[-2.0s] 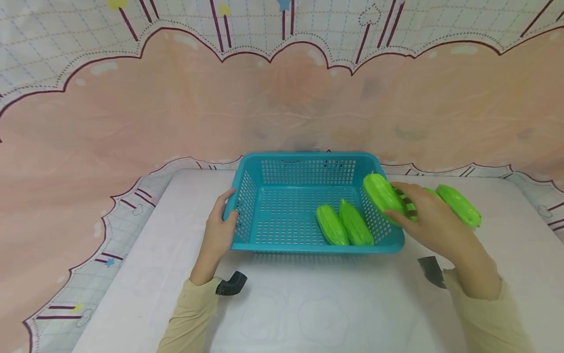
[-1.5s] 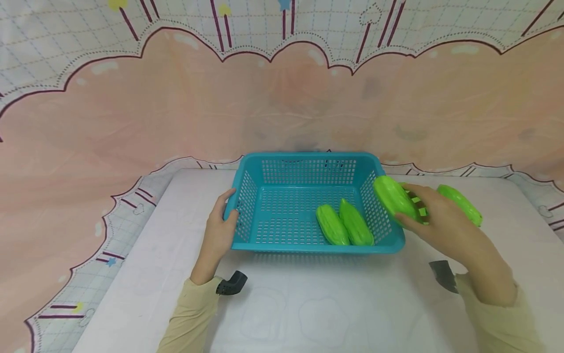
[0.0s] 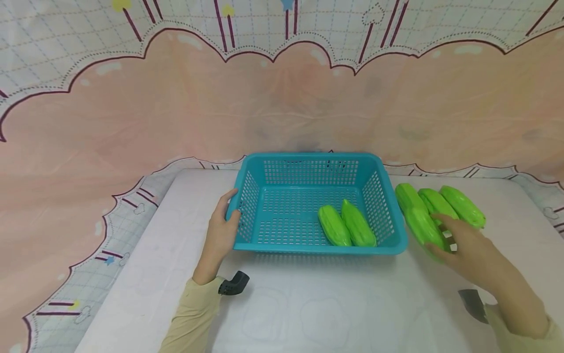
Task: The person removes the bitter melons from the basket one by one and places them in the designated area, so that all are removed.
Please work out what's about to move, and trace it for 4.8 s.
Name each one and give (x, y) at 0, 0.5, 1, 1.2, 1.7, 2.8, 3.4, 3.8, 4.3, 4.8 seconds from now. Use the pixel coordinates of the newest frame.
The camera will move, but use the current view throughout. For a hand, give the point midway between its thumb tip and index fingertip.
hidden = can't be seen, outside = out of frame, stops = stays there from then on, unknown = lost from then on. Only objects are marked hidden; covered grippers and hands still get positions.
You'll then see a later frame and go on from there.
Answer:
green bitter melon: (427, 232) (428, 244) (429, 250) stops
right hand: (421, 231) (421, 240) (422, 244) (422, 243) (425, 241) (422, 227) (410, 216) (398, 211) (383, 202) (367, 195)

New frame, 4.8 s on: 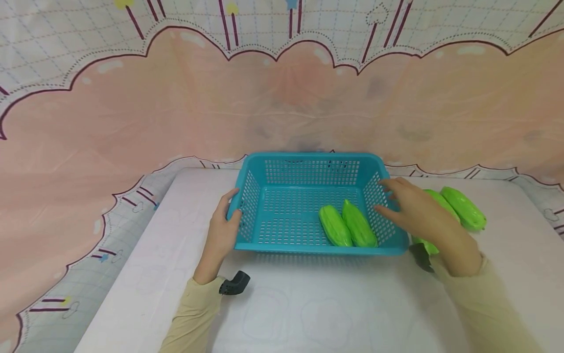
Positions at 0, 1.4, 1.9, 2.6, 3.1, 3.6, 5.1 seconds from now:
green bitter melon: (359, 226) (359, 226) (359, 226) (358, 226) (358, 225) (358, 223) (373, 217)
right hand: (369, 196) (343, 195) (338, 203) (338, 210) (337, 209) (338, 207) (353, 197)

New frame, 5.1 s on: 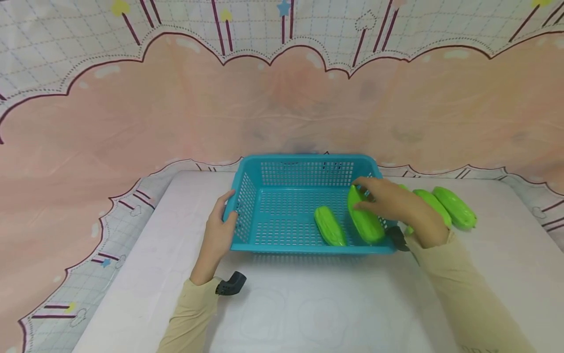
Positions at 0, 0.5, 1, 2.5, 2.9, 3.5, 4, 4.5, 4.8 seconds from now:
green bitter melon: (366, 216) (371, 214) (376, 212) (421, 218) (436, 225) (456, 233) (458, 244) (457, 249) (457, 250)
right hand: (347, 197) (351, 195) (358, 191) (401, 197) (416, 206) (434, 214) (438, 223) (438, 230) (436, 231)

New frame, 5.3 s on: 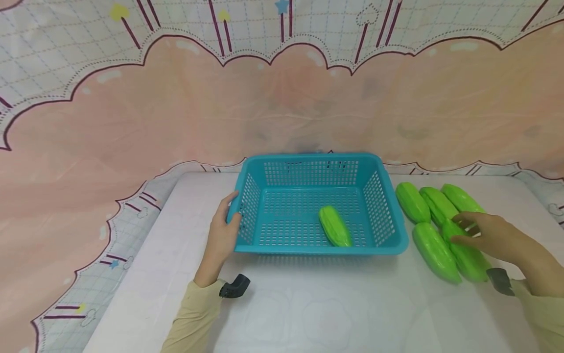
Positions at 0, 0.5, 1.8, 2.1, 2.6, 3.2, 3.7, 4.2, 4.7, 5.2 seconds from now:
right hand: (445, 232) (445, 228) (414, 209) (405, 206) (388, 203) (367, 201) (353, 201) (339, 202) (328, 204) (324, 210)

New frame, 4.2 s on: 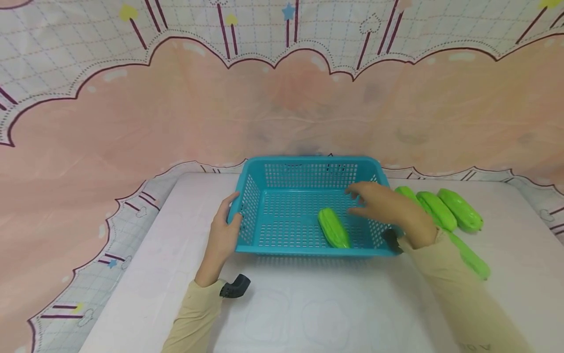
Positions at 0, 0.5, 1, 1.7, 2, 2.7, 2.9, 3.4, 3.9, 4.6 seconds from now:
green bitter melon: (334, 229) (334, 229) (334, 229) (335, 229) (335, 229) (337, 226) (340, 223) (348, 218) (358, 212) (373, 209)
right hand: (339, 204) (328, 206) (324, 212) (319, 216) (318, 217) (319, 211) (321, 209) (331, 204) (342, 199) (358, 197)

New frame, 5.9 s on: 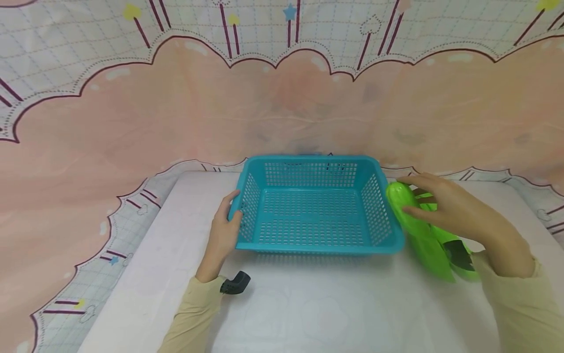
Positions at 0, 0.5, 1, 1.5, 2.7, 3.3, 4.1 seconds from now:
green bitter melon: (409, 212) (430, 221) (454, 229) (472, 229) (479, 242) stops
right hand: (393, 196) (416, 206) (440, 212) (455, 213) (465, 227) (462, 229) (460, 229)

